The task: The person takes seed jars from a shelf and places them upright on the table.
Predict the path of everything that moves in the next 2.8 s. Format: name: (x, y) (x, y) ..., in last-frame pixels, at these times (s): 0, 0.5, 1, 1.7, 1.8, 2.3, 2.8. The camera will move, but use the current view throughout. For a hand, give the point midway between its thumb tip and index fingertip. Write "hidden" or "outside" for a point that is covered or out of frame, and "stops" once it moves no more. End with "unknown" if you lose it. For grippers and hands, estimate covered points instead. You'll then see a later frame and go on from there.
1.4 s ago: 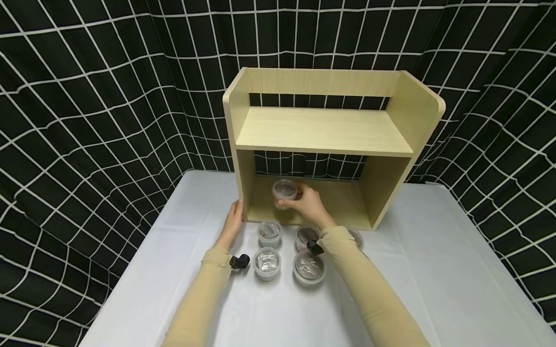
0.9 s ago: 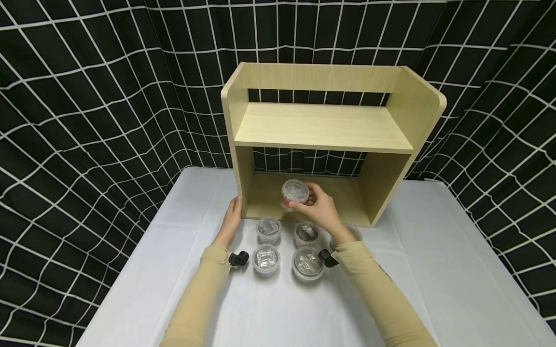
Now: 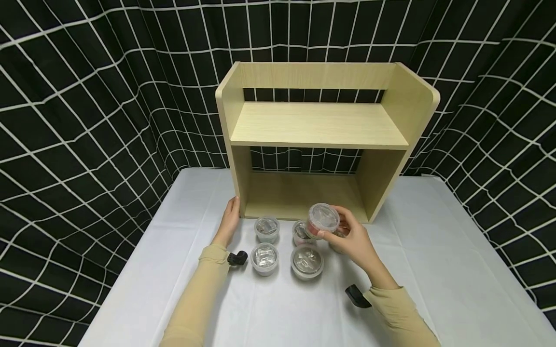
clear lidded jar with reddish seeds: (322, 220) (339, 247) (351, 258) (351, 263) stops
right hand: (330, 220) (347, 246) (358, 258) (359, 263) stops

